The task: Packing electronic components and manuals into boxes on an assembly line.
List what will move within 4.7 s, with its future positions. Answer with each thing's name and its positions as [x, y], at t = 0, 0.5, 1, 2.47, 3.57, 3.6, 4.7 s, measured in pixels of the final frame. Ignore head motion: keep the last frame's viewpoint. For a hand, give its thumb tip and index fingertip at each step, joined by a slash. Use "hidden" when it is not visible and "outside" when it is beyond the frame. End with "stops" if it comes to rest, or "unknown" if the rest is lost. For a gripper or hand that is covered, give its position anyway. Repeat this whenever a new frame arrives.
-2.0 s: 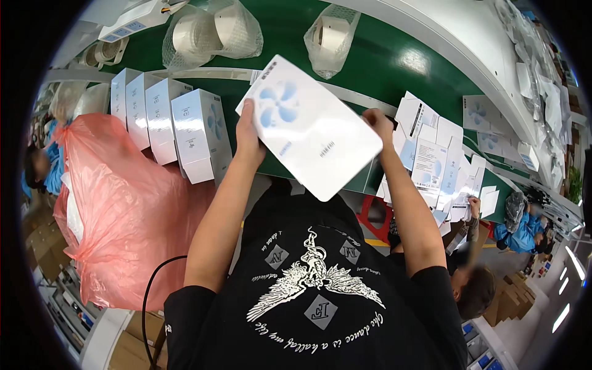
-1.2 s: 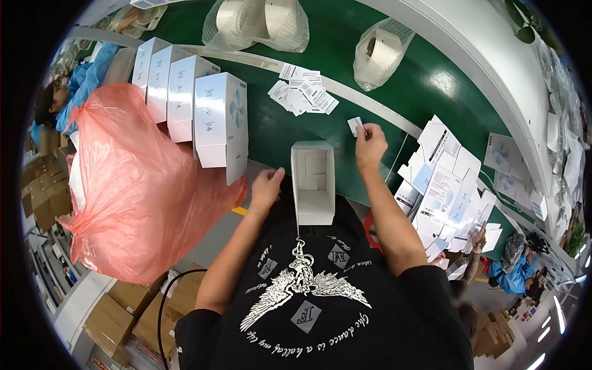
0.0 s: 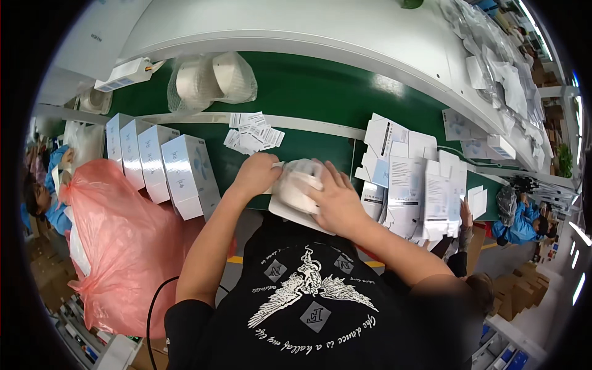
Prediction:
white and blue fan box: [296, 209] [351, 87] [371, 85] stops
white and blue fan box: hidden hidden [400, 165] [304, 216] [271, 195] [268, 192] [270, 198]
left hand: [280, 169]/[275, 169] [227, 196]/[224, 190] [283, 197]/[282, 189] [314, 232]/[313, 159] [265, 187]/[248, 160] [257, 179]/[240, 156] [245, 177]/[240, 178]
right hand: [319, 210]/[299, 182] [340, 54]/[340, 48] [383, 211]/[392, 192] [330, 187]/[332, 195] [296, 166]/[301, 160] [296, 157]/[301, 150] [301, 147]/[302, 143]

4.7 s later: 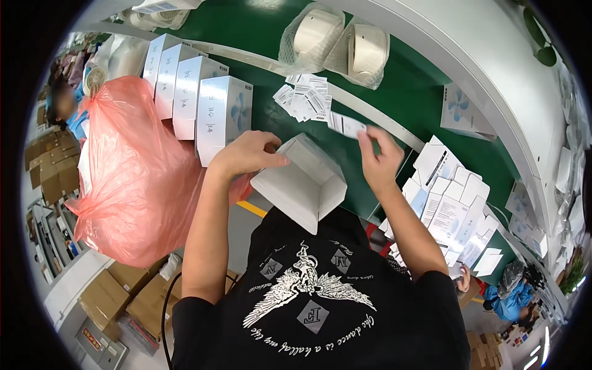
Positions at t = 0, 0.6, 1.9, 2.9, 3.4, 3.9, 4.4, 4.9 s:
white and blue fan box: [301, 182] [312, 193] [434, 90] [446, 101] stops
white and blue fan box: hidden hidden hidden [425, 263] [357, 173] [343, 207] [348, 205] [354, 211]
bubble-wrapped white fan: [364, 53] [377, 63] hidden hidden hidden hidden hidden hidden
small white printed card: [347, 126] [320, 174] hidden hidden hidden hidden hidden hidden
left hand: [282, 146]/[277, 142] [296, 168]/[286, 169] [260, 195]/[257, 190] [418, 258]/[431, 258] [339, 164]/[331, 138] [314, 230]/[330, 166] [322, 224]/[340, 191] [347, 220]/[356, 178]
right hand: [356, 137]/[359, 134] [378, 66]/[411, 46] [430, 111]/[445, 97] [421, 292]/[435, 293] [394, 192]/[406, 191] [330, 193]/[342, 202] [383, 201]/[397, 180] [384, 204]/[389, 191]

